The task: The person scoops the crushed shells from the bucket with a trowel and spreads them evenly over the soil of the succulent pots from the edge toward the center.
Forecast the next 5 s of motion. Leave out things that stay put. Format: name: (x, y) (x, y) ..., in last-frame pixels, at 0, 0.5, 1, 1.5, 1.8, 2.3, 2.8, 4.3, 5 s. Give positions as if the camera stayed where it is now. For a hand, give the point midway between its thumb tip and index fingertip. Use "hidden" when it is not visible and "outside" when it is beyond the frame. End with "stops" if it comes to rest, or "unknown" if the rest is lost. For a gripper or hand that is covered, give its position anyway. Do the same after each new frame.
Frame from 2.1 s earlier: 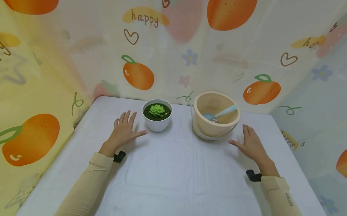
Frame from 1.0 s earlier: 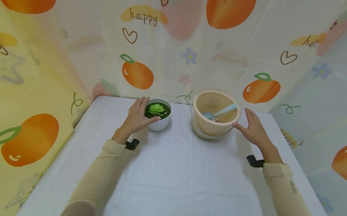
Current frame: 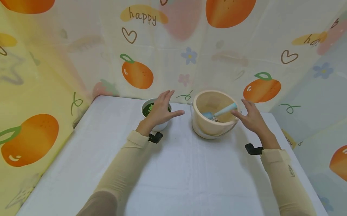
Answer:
light blue trowel: (219, 113) (219, 113) (219, 113) (219, 113) (219, 112) (215, 108) (212, 105) stops
left hand: (176, 101) (187, 103) (195, 106) (197, 106) stops

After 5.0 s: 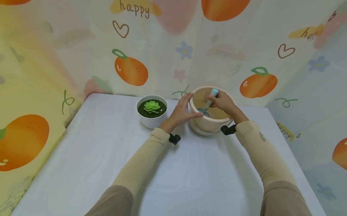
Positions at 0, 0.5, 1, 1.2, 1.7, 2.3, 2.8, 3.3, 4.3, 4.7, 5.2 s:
light blue trowel: (208, 104) (209, 105) (209, 105) (210, 104) (214, 102) (217, 100) (222, 98) (226, 97) stops
scoop of crushed shells: hidden hidden hidden hidden (201, 110) (202, 106) (207, 101) (210, 99) stops
right hand: (204, 98) (205, 99) (205, 99) (208, 96) (216, 92) (224, 89) (232, 87) (237, 86) stops

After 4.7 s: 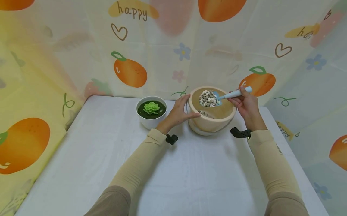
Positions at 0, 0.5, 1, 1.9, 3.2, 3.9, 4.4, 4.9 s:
light blue trowel: (224, 97) (225, 96) (224, 94) (217, 91) (191, 90) (180, 91) (173, 93) (169, 95)
scoop of crushed shells: (208, 98) (209, 98) (208, 96) (200, 93) (173, 94) (163, 96) (157, 98) (153, 100)
right hand: (236, 87) (236, 87) (236, 85) (229, 80) (201, 80) (190, 81) (183, 82) (177, 84)

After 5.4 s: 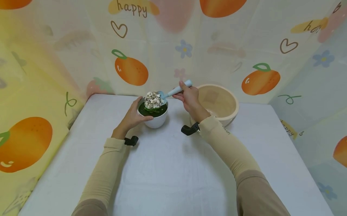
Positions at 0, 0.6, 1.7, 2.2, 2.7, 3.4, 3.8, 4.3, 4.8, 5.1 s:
light blue trowel: (169, 94) (168, 95) (165, 96) (164, 97) (164, 97) (164, 97) stops
scoop of crushed shells: (153, 100) (152, 102) (149, 103) (148, 104) stops
right hand: (176, 83) (175, 83) (170, 86) (170, 86) (170, 86) (169, 86) (166, 87) stops

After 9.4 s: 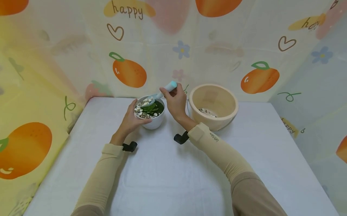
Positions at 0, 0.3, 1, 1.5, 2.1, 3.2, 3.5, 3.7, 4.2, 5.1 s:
light blue trowel: (158, 95) (158, 95) (156, 96) (156, 95) (155, 97) (155, 95) (155, 95) (157, 93) (160, 92) (168, 87)
right hand: (161, 88) (160, 88) (157, 89) (158, 88) (156, 92) (156, 89) (156, 88) (159, 86) (163, 83) (171, 75)

